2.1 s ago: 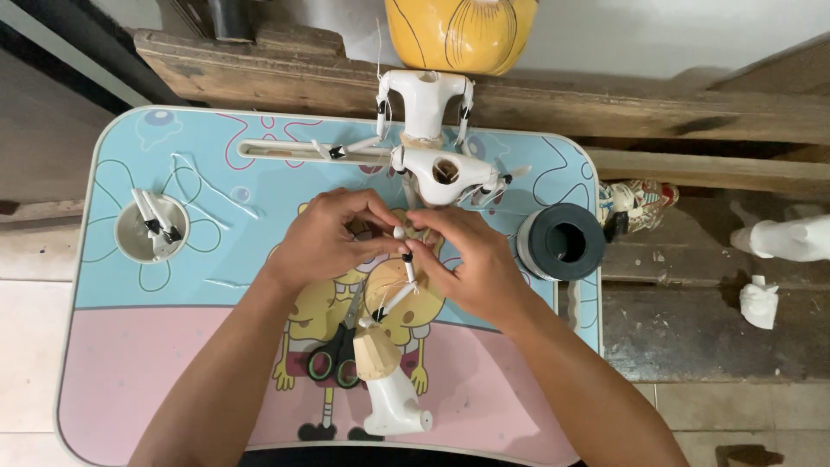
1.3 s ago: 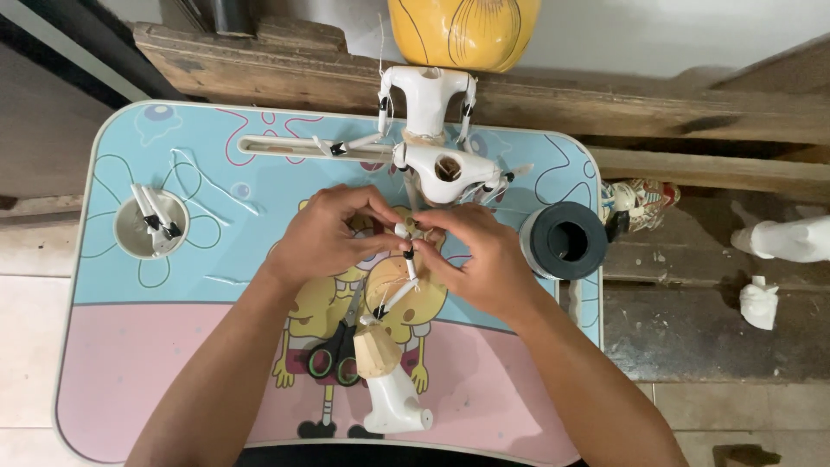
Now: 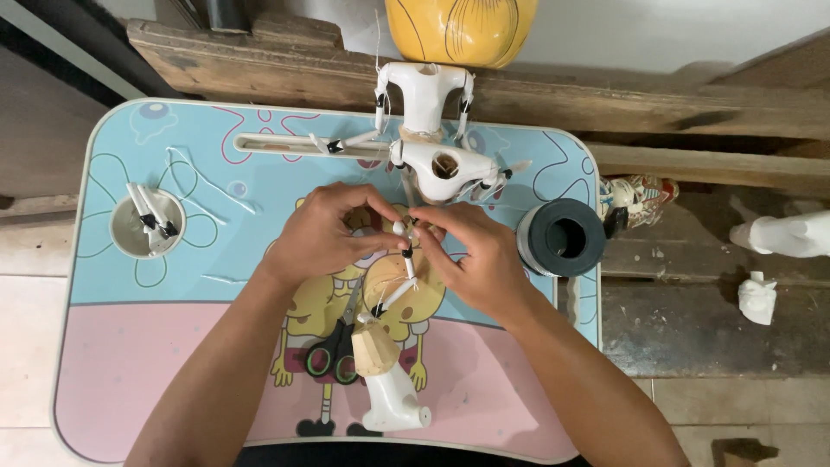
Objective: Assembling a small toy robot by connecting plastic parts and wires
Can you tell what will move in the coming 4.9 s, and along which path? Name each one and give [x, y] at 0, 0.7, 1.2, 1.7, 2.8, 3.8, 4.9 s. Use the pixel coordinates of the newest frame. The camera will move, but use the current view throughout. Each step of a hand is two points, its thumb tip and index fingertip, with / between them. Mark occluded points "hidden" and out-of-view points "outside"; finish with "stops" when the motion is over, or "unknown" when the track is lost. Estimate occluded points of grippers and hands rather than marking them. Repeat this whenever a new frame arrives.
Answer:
left hand: [405, 247]/[397, 220] [405, 248]/[399, 220] [407, 249]/[399, 223] [409, 248]/[401, 219] [391, 232]/[402, 213] [373, 236]/[390, 223] [377, 227]/[392, 216]
right hand: [419, 229]/[414, 222] [414, 230]/[415, 228] [414, 232]/[411, 229] [414, 232]/[411, 226] [395, 253]/[405, 217] [411, 244]/[400, 218] [412, 227]/[407, 222]

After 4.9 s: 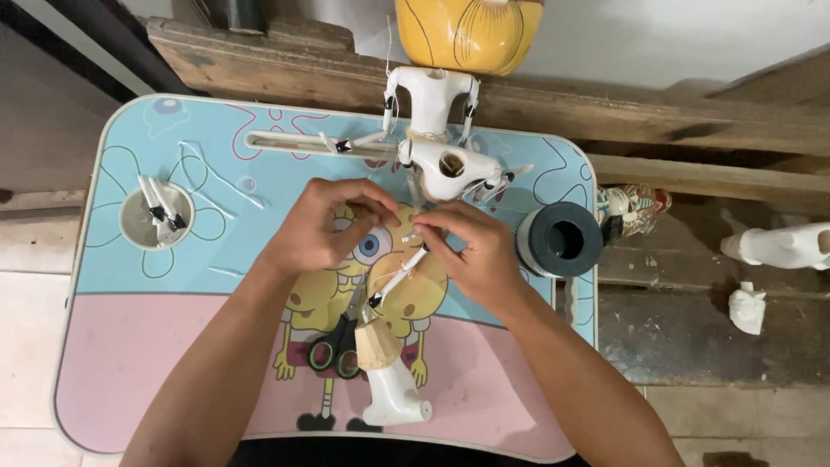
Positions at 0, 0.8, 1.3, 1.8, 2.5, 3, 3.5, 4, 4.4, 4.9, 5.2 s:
white jointed toy arm with black joints and string: [403, 271] [399, 264] [397, 263] [399, 264] [402, 264] [413, 264] [415, 263] [416, 264] [418, 262] [422, 275] [420, 274]
armless white toy torso with wooden base: [389, 376] [389, 376] [389, 376] [389, 376] [389, 376] [389, 376] [389, 376] [397, 380] [386, 325] [353, 213] [337, 215]
left hand: [382, 223]/[397, 213] [393, 227]/[395, 224] [395, 222]/[397, 224] [393, 224]/[397, 226] [393, 226]/[394, 229] [390, 250]/[387, 250] [380, 315]/[417, 300] [372, 380]/[411, 367] [363, 319]/[397, 285] [338, 207]/[371, 226] [341, 228]/[383, 238]

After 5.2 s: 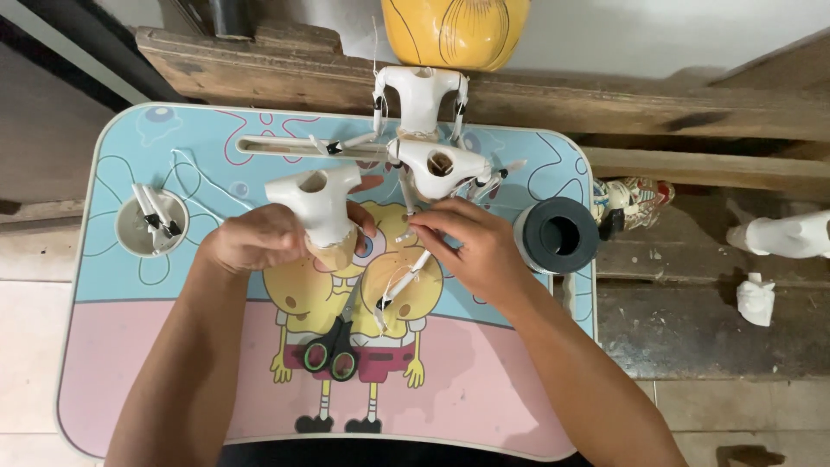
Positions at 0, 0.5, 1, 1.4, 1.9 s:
armless white toy torso with wooden base: [323, 217] [351, 224] [362, 231] stops
left hand: [326, 230]/[371, 238] [337, 249]/[374, 214] [352, 267]/[376, 207] stops
right hand: [416, 224]/[409, 222] [415, 222]/[412, 217] [419, 219]/[417, 219] [426, 215]/[426, 214] [423, 220]/[424, 213]

